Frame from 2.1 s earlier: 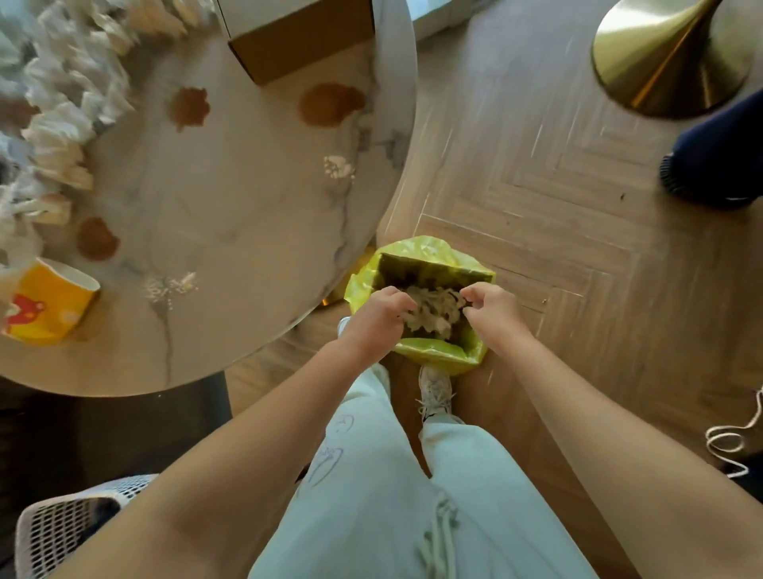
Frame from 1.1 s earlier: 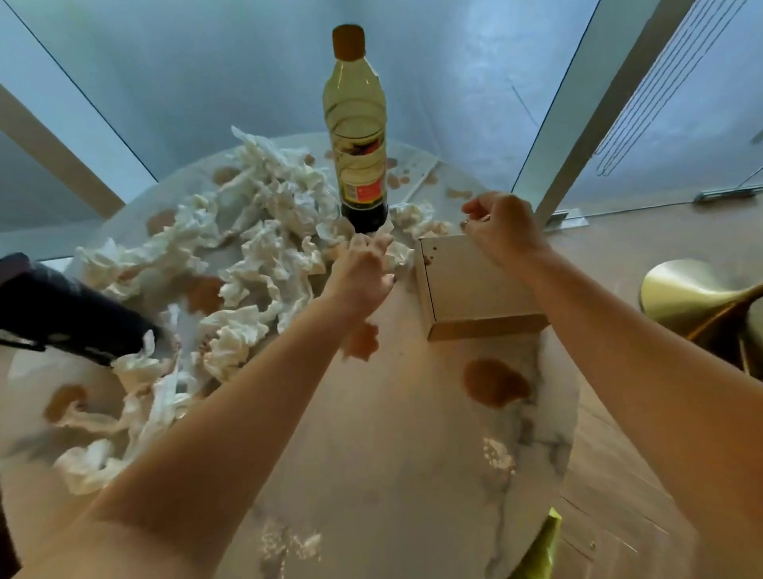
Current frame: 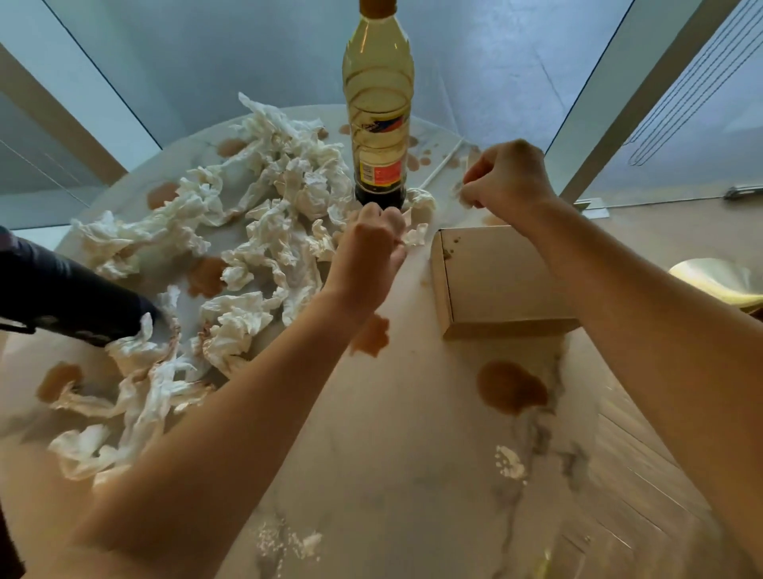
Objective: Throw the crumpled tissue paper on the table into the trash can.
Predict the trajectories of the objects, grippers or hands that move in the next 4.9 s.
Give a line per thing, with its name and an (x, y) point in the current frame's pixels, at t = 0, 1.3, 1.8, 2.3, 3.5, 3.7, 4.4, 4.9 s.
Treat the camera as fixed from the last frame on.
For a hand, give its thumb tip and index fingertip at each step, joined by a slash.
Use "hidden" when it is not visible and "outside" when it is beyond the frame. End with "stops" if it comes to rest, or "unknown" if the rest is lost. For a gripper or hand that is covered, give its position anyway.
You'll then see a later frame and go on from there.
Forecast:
small crumpled white tissue: hidden (362, 247) (362, 247) (358, 240) (484, 448) outside hidden hidden
small crumpled white tissue: (418, 204) (418, 204) (418, 204) (419, 199) (524, 364) (583, 507) hidden hidden
left hand: (392, 242)/(394, 230) outside (426, 477)/(432, 444) (368, 262)/(363, 228) (494, 454)/(466, 430) outside outside (433, 411)/(438, 390)
right hand: (467, 198)/(465, 184) outside (523, 433)/(508, 412) (425, 201)/(427, 195) (540, 384)/(540, 375) (607, 540)/(605, 530) outside (587, 347)/(583, 313)

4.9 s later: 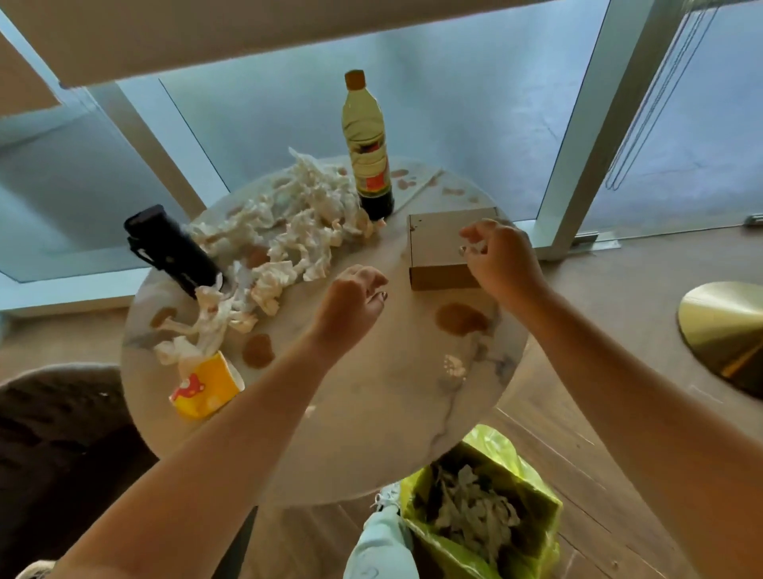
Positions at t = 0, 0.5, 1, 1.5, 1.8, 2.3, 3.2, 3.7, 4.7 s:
yellow paper cup: (206, 387) (206, 387) (206, 387) (206, 387) (206, 387) (206, 387) (206, 387) (206, 387) (244, 394)
thin white straw: (418, 191) (418, 191) (416, 197) (429, 184) (435, 194) (490, 415) hidden hidden hidden
small crumpled white tissue: (373, 228) (379, 231) (384, 234) (377, 228) (383, 249) (408, 434) (482, 498) hidden hidden
left hand: (380, 296)/(383, 284) (379, 233)/(379, 213) (377, 239)/(377, 237) (372, 237)/(378, 229) (385, 257)/(385, 256) (411, 444)/(409, 439) (477, 509)/(478, 487) (443, 491)/(445, 471) (216, 409)/(191, 387)
right hand: (463, 244)/(463, 228) (414, 191)/(410, 178) (420, 197)/(411, 199) (431, 186)/(418, 191) (427, 198)/(416, 197) (491, 434)/(478, 426) (541, 553)/(525, 521) (484, 470)/(472, 451) (182, 355)/(194, 341)

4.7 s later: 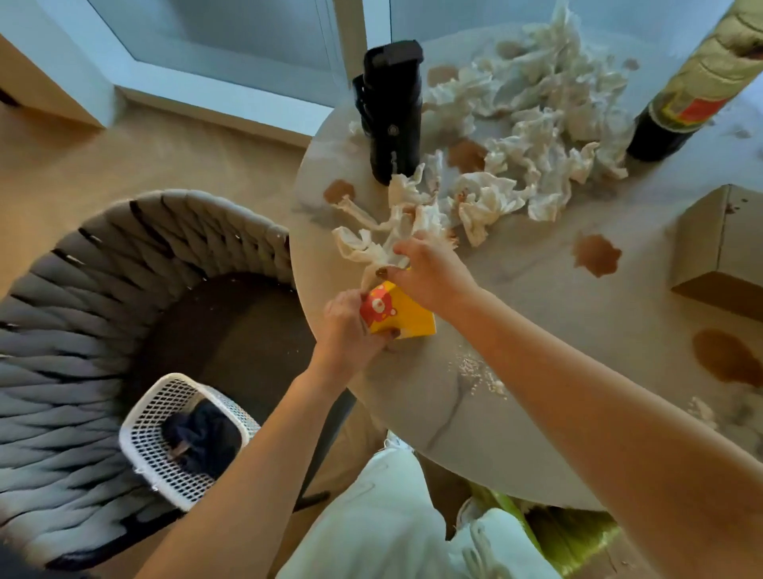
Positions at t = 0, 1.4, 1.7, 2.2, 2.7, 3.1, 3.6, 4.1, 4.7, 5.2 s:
yellow paper cup: (398, 310) (556, 489) (531, 488) (520, 472) stops
large crumpled white tissue: (376, 249) outside (685, 577) hidden hidden hidden hidden hidden hidden hidden
twisted stained tissue strip: (360, 215) (360, 215) (360, 215) (360, 215) (360, 215) (360, 215) (380, 232) (382, 241) (550, 435) outside
small crumpled white tissue: hidden (443, 244) (443, 244) (443, 244) (443, 244) (443, 244) (443, 244) (457, 248) (619, 426) outside
left hand: (397, 335)/(370, 295) outside/(626, 574) (613, 567)/(588, 532) (591, 525)/(567, 481) (658, 578)/(658, 556) (505, 386)/(511, 367) (376, 245)/(380, 219) (378, 247)/(384, 241) (547, 447)/(559, 434) outside
right hand: (385, 265)/(394, 248) outside outside (640, 573)/(629, 564) (715, 561)/(702, 537) (581, 384)/(573, 364) (454, 253)/(454, 229) (478, 250)/(472, 244) (634, 440)/(638, 432) outside

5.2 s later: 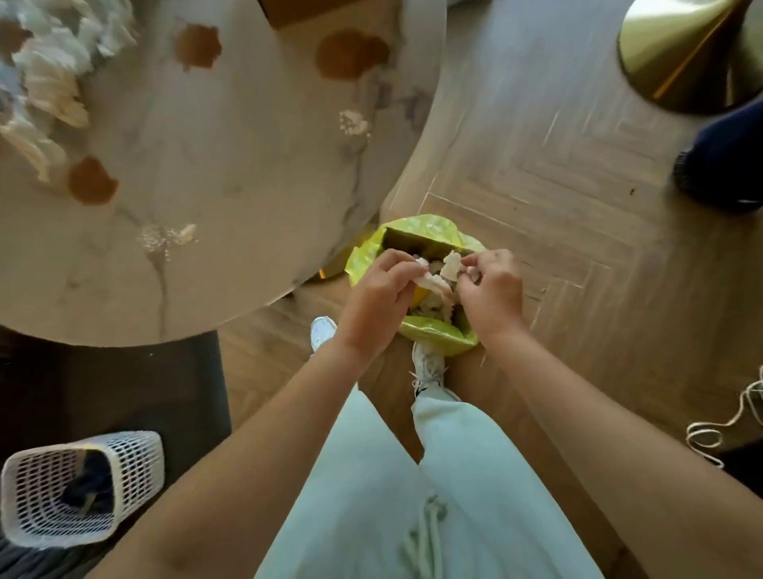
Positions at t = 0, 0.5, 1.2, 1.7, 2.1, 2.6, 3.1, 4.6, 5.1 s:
stained crumpled white tissue: (33, 146) (33, 146) (33, 146) (19, 124) outside outside (393, 227) hidden hidden
small white tissue scrap: hidden hidden hidden (50, 82) (28, 64) (58, 25) (448, 197) hidden hidden
small crumpled white tissue: outside outside outside outside outside outside outside outside (14, 134)
left hand: (414, 281)/(421, 270) (382, 281)/(391, 254) (37, 177)/(19, 150) (36, 138)/(1, 111) outside outside (394, 237)/(392, 190) (96, 158)/(91, 126) (13, 134)/(5, 121)
right hand: (466, 268)/(464, 260) (465, 260)/(465, 240) (98, 88)/(84, 73) (53, 116)/(59, 91) (36, 77)/(34, 69) (85, 57)/(83, 35) (450, 211)/(455, 209) (193, 66)/(185, 54) (26, 121)/outside

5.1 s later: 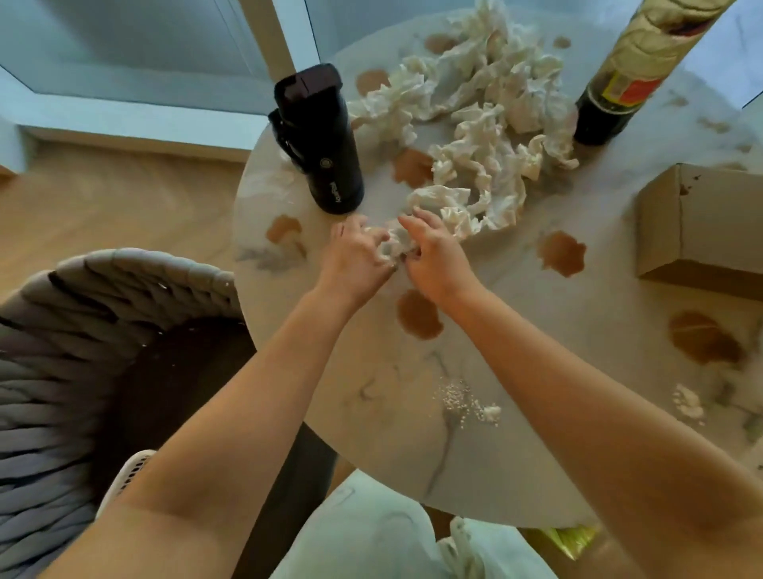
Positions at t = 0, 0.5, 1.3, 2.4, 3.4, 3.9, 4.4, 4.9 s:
small crumpled white tissue: (381, 242) (349, 269) (634, 523) hidden hidden hidden hidden hidden
stained crumpled white tissue: (408, 239) (404, 223) (752, 520) hidden hidden hidden hidden hidden
crumpled white tissue wad: (447, 208) (447, 208) (447, 208) (447, 208) (464, 230) (461, 236) (561, 335) outside
long white tissue strip: hidden hidden (544, 228) (544, 228) (494, 202) (514, 179) (707, 342) outside
left hand: (393, 253)/(384, 233) (349, 274)/(343, 266) (684, 552)/(690, 534) (697, 549)/(715, 531) (453, 247)/(461, 224) (463, 260)/(460, 229) (577, 375)/(581, 337) outside
right hand: (411, 250)/(405, 214) (418, 234)/(409, 232) outside outside (511, 213)/(502, 193) (530, 207)/(524, 205) (745, 372)/(747, 366) outside

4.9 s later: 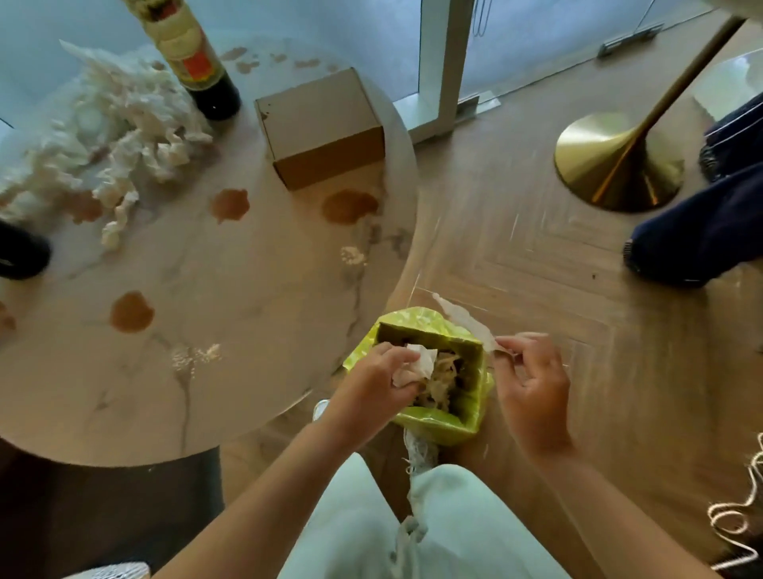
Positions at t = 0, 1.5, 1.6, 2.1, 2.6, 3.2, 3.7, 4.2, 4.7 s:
small white tissue scrap: (116, 229) (116, 229) (116, 229) (116, 229) (107, 195) (71, 164) (395, 318) (421, 355) hidden
twisted white tissue piece: hidden hidden hidden (129, 156) (120, 149) (107, 98) (410, 294) (461, 381) hidden
left hand: (419, 385)/(418, 353) (250, 297)/(253, 279) (205, 285)/(206, 267) (123, 226)/(120, 209) (110, 226)/(116, 208) (97, 198)/(94, 177) (402, 356)/(410, 338) (413, 369)/(428, 358) (404, 351)/(414, 328)
right hand: (497, 348)/(496, 343) (314, 249)/(299, 235) (276, 236)/(260, 224) (161, 182)/(147, 170) (155, 168)/(148, 172) (152, 142)/(133, 133) (442, 334)/(438, 310) (467, 381)/(459, 376) (451, 351)/(446, 335)

